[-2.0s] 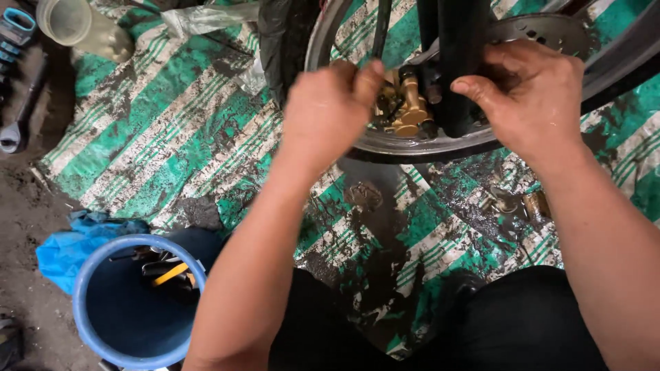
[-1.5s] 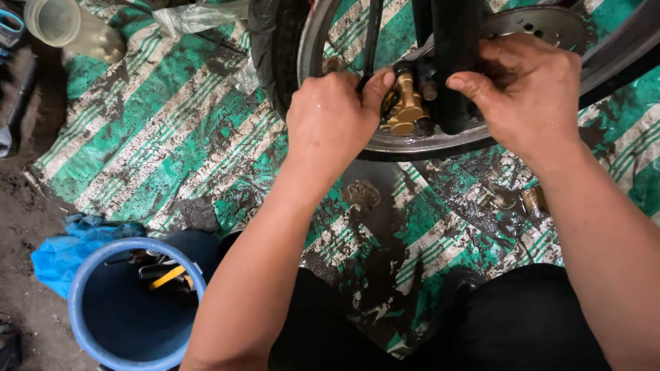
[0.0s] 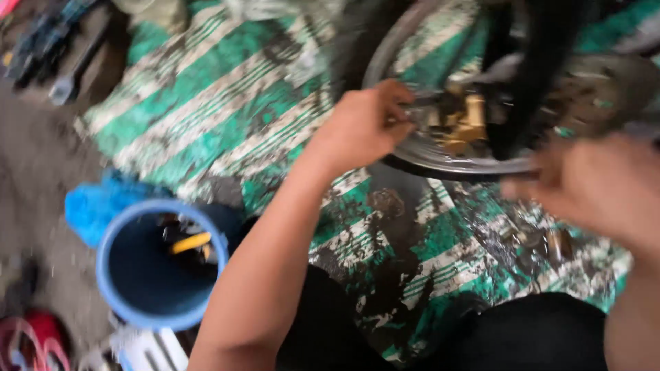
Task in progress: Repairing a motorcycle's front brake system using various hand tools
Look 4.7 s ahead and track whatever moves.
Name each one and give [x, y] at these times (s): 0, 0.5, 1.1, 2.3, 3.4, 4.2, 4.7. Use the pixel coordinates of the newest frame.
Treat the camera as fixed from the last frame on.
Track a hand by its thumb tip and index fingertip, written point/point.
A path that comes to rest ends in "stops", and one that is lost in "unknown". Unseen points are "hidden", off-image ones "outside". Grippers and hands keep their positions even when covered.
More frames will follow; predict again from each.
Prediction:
silver combination wrench: hidden outside outside outside outside [289, 313] [454, 242]
small thin silver wrench: [421, 100] [216, 293] outside hidden outside hidden hidden
left hand: [411, 127]/[412, 101] [400, 207]/[418, 224] [272, 304]/[252, 279] outside/[102, 362] outside [122, 288]/[121, 272] [406, 194]/[413, 202]
right hand: [506, 192]/[548, 186] [378, 239]/[370, 220] [218, 270]/[211, 268] [122, 319]/[123, 321] outside [166, 285]/[168, 282] [437, 213]/[419, 185]

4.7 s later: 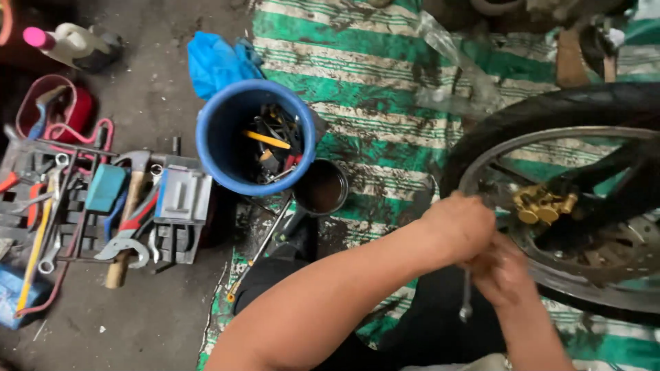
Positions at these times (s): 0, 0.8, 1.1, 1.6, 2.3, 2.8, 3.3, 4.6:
silver combination wrench: [466, 283] [636, 267] [656, 204] [618, 206] [594, 198] [635, 171] [647, 174] [636, 172]
left hand: [483, 226]/[479, 234] [528, 189]/[515, 193] [555, 198]/[541, 179] [550, 196]/[545, 179] [542, 189]/[530, 169] [544, 192]/[533, 170] [541, 195]/[532, 173] [545, 195]/[538, 172]
right hand: [468, 257]/[468, 232] [650, 316]/[636, 287] outside [656, 238]/[648, 221] [628, 235]/[618, 229] [655, 210]/[657, 189] outside [656, 208]/[656, 193]

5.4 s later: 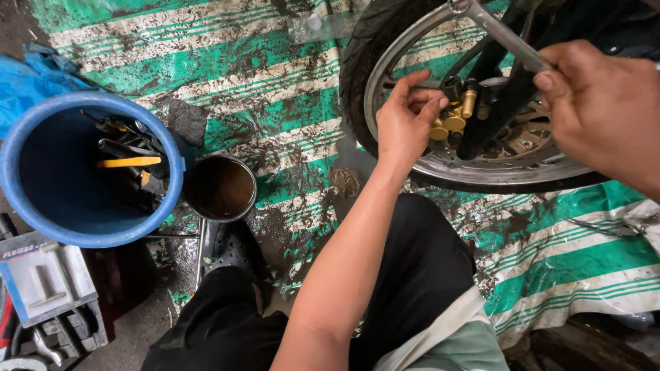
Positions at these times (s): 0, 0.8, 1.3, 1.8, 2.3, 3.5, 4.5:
silver combination wrench: [507, 38] [514, 40] [502, 86] [254, 16] outside [59, 260] [19, 283]
left hand: [443, 99]/[429, 74] [440, 102]/[428, 78] [391, 95]/[388, 75] [267, 28]/[292, 53] outside [70, 275]/[59, 261] [12, 298]/[28, 282]
right hand: [544, 75]/[544, 58] [543, 82]/[539, 74] [548, 105]/[533, 97] [341, 135]/[339, 128] [300, 198]/[286, 175] [129, 123]/[132, 97] [146, 99]/[155, 87]

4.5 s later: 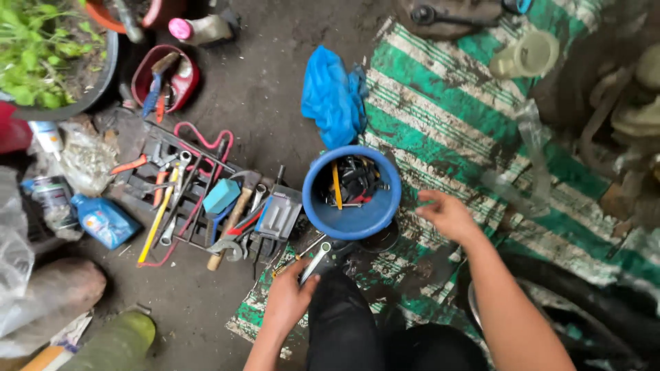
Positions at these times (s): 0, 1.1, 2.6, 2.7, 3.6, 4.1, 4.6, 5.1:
silver combination wrench: [313, 265] [441, 95] [430, 12] [428, 23] [415, 59] [357, 201] [469, 274] [521, 337]
black ratchet wrench: [454, 20] [454, 20] [454, 20] [454, 20] [478, 77] [454, 209] [539, 368] outside
black socket extension bar: hidden hidden [421, 44] [419, 63] [406, 101] [362, 230] [452, 317] [492, 349]
left hand: [316, 277]/[311, 261] [432, 128]/[423, 133] [432, 51]/[421, 57] [428, 62]/[417, 69] [429, 107]/[410, 103] [376, 222]/[364, 221] [457, 289]/[441, 287] [510, 364]/[483, 355]
right hand: [417, 211]/[418, 196] [451, 52]/[447, 46] [459, 52]/[455, 43] [454, 46]/[453, 33] [470, 76]/[458, 89] [458, 194]/[436, 232] outside/[485, 356] outside

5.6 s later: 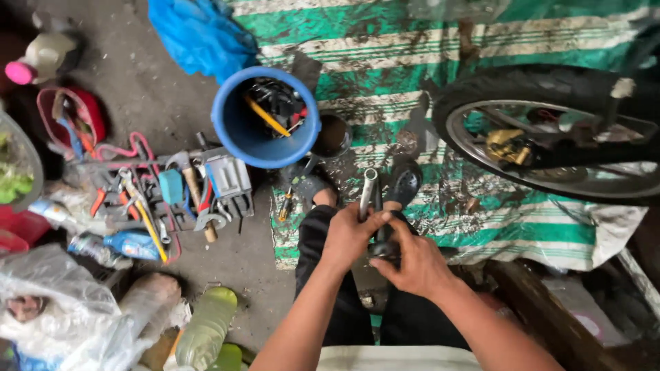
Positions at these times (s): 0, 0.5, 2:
silver combination wrench: [366, 196] [239, 197] [234, 288]
black ratchet wrench: [392, 251] [350, 227] [384, 370]
black socket extension bar: [377, 208] [335, 196] [374, 322]
left hand: [388, 215]/[372, 222] [251, 202]/[254, 207] [386, 336]/[376, 302]
right hand: [377, 266]/[386, 220] [345, 241]/[346, 207] [372, 370]/[382, 370]

